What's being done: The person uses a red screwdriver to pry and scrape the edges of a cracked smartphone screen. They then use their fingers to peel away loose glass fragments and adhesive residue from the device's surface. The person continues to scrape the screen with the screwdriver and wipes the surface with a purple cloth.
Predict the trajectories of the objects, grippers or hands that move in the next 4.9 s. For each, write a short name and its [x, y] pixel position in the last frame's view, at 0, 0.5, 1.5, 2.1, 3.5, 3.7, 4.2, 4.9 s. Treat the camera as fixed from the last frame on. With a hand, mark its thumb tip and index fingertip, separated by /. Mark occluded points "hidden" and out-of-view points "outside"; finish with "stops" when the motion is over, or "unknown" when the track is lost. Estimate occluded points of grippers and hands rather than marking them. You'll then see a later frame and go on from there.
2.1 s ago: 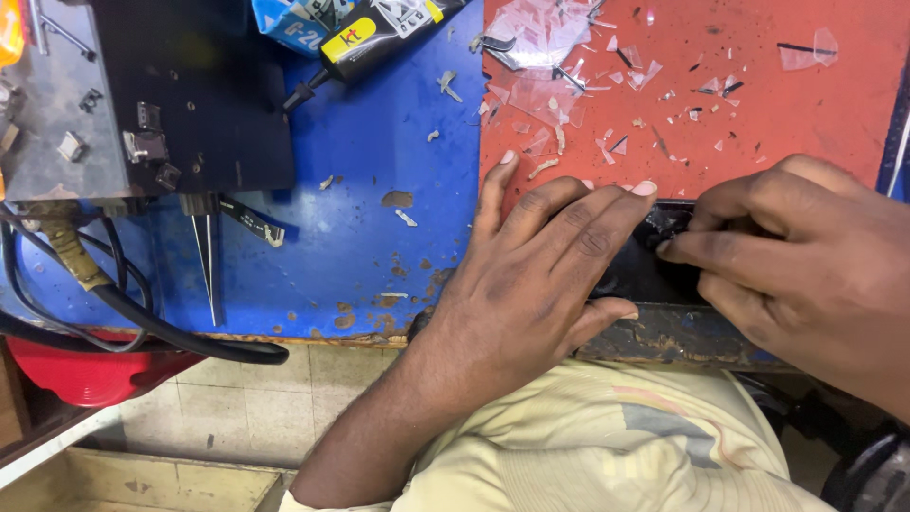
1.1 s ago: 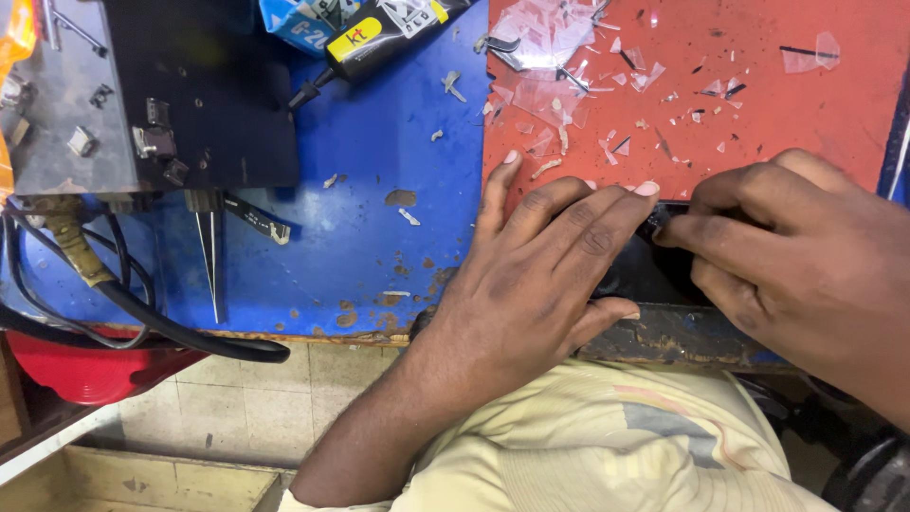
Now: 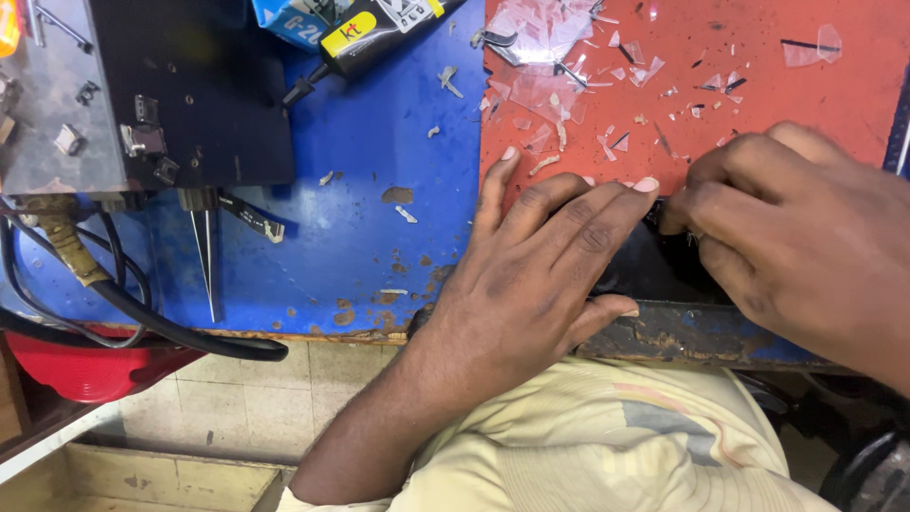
right hand: [702, 236]/[675, 216] [700, 230]/[667, 215] [726, 230]/[656, 219] [729, 221]/[660, 202] [735, 235]/[667, 215] [744, 239]/[677, 222] [753, 182]/[776, 164] [760, 187]/[728, 157]

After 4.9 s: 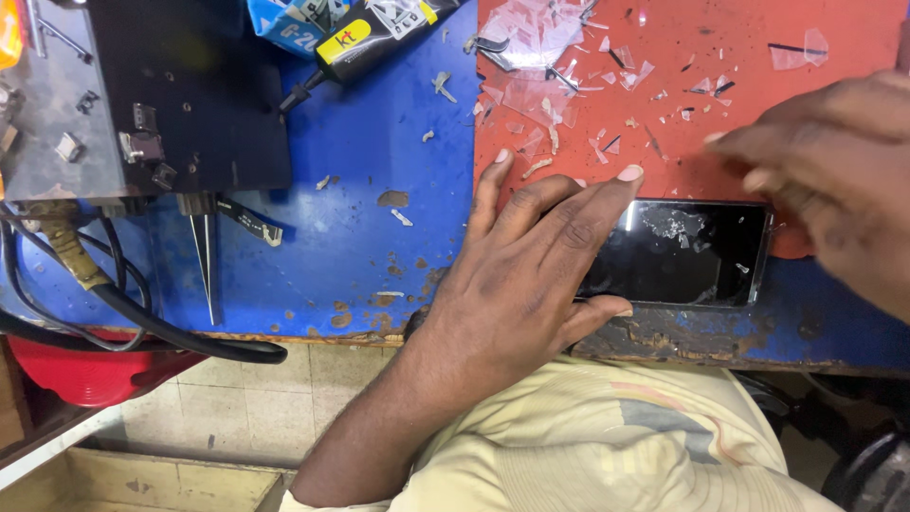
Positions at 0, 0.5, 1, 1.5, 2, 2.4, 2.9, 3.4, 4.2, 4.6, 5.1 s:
right hand: [754, 185]/[722, 155] [733, 227]/[686, 222] [727, 235]/[681, 233] [749, 246]/[696, 232] [758, 237]/[711, 235] [763, 241]/[723, 247] [768, 229]/[697, 204] [761, 214]/[717, 216] [771, 224]/[718, 222] [764, 224]/[712, 222] [749, 228]/[700, 224]

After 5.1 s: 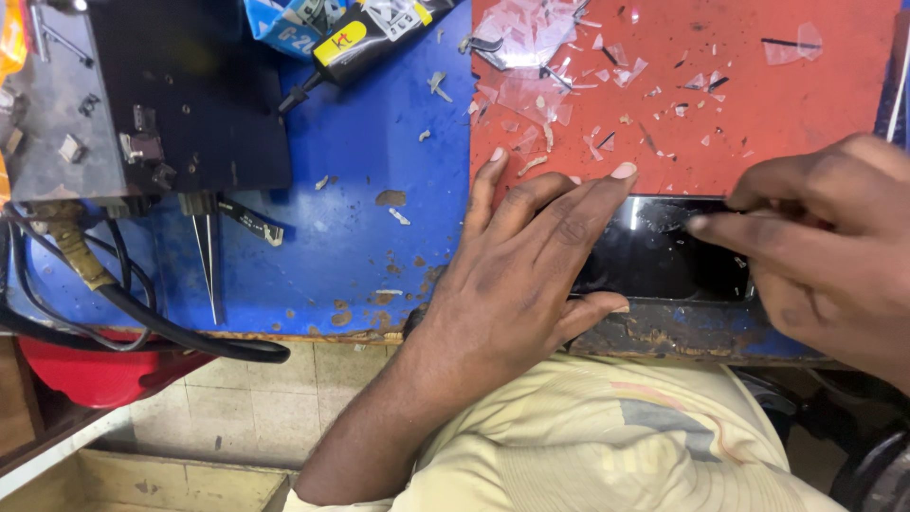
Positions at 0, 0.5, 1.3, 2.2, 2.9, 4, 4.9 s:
black smartphone: [651, 247] [651, 247] [651, 247] [658, 258] [690, 266] [696, 234] [693, 237]
red screwdriver-like rotary tool: hidden hidden hidden outside outside [794, 304] [792, 310]
left hand: [620, 317]/[620, 173] [624, 318]/[623, 175] [618, 316]/[618, 177] [614, 327]/[638, 202] [656, 330]/[651, 233] [669, 306]/[650, 202] [671, 309]/[643, 198]
right hand: [749, 224]/[698, 220] [714, 238]/[670, 231] [731, 240]/[689, 235] [907, 244]/[904, 203] outside [755, 314]/[813, 254] [743, 321]/[800, 257]

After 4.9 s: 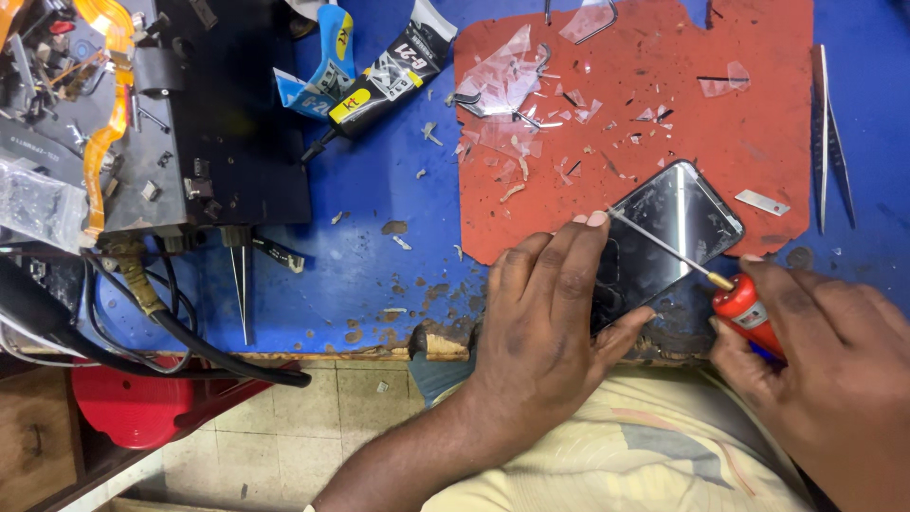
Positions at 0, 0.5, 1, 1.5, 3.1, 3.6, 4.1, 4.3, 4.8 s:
black smartphone: [647, 250] [643, 250] [633, 247] [633, 247] [581, 272] [568, 234] [528, 216] [467, 196] [513, 175]
red screwdriver-like rotary tool: [746, 311] [791, 312] [687, 448] [693, 468] [902, 114] stops
purple cleaning brush: outside outside outside outside hidden [684, 151] [682, 144] [630, 302] [651, 204]
left hand: [643, 318]/[595, 219] [647, 332]/[595, 223] [558, 379]/[568, 373] [460, 370]/[456, 383] [579, 345]/[493, 230] [545, 207]/[537, 99] [496, 185]/[493, 82] [437, 167]/[429, 58] [471, 153]/[466, 46]
right hand: [721, 332]/[757, 267] [752, 335]/[784, 267] [692, 480]/[647, 413] [696, 493]/[649, 426] unknown

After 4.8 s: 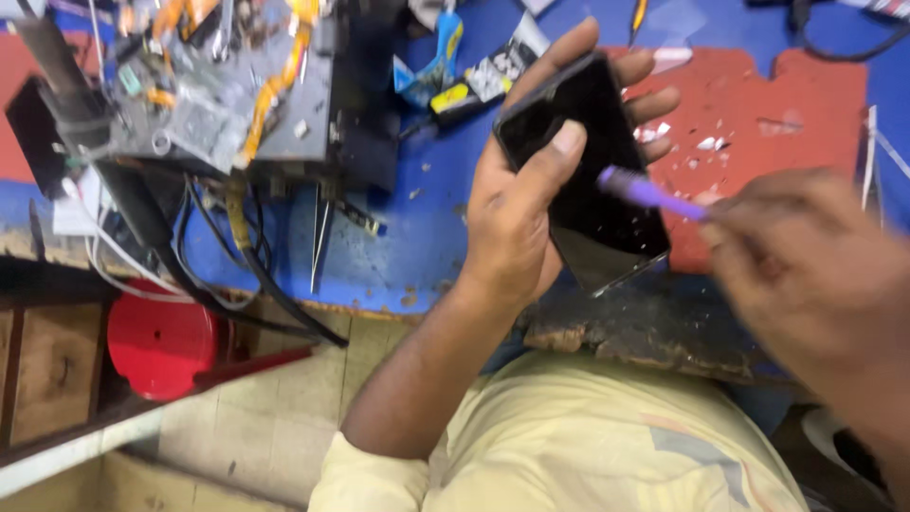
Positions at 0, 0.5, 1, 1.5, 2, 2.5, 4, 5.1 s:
black smartphone: [583, 171] [544, 165] [548, 175] [563, 186] [532, 163] [577, 178] [629, 235] [561, 174]
purple cleaning brush: [694, 210] [665, 280] [721, 229] [735, 191] [609, 294] [597, 257] [690, 199] [743, 280]
left hand: [566, 133]/[570, 63] [511, 133]/[501, 65] [509, 137]/[497, 71] [507, 148]/[525, 88] [406, 163]/[503, 79] [438, 178]/[544, 98] [636, 208]/[610, 120] [559, 157]/[514, 63]
right hand: [705, 277]/[706, 269] [677, 321]/[683, 302] [722, 273]/[726, 260] [711, 253]/[718, 235] [624, 314]/[628, 294] [619, 295]/[624, 269] [706, 250]/[719, 236] [749, 312]/[763, 301]

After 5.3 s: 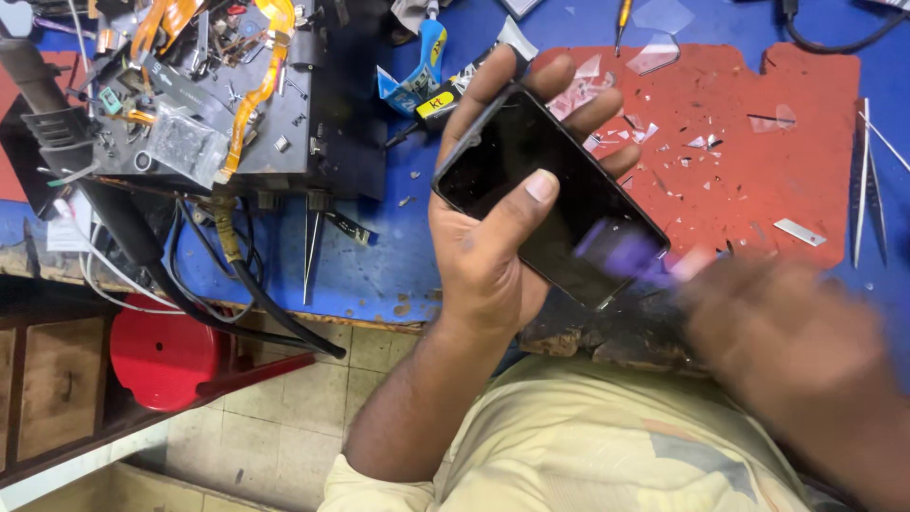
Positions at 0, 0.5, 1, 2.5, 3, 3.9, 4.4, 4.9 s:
black smartphone: [552, 196] [557, 203] [523, 218] [569, 246] [572, 244] [550, 212] [531, 195] [527, 187]
red screwdriver-like rotary tool: [899, 158] [899, 158] outside [750, 336] [747, 337] [750, 342] [723, 343] [703, 355]
purple cleaning brush: [657, 270] [909, 123] hidden hidden hidden hidden hidden hidden
left hand: [546, 177]/[504, 68] [544, 159]/[517, 77] [421, 135]/[504, 107] [494, 131]/[593, 147] [498, 133]/[595, 148] [448, 129]/[536, 117] [407, 147]/[490, 117] [397, 164]/[475, 125]
right hand: [724, 307]/[738, 303] [728, 289]/[747, 283] [819, 309]/[863, 278] [744, 345]/[754, 310] [736, 356]/[752, 318] [734, 357]/[750, 326] [716, 343]/[736, 320] [700, 362]/[714, 329]

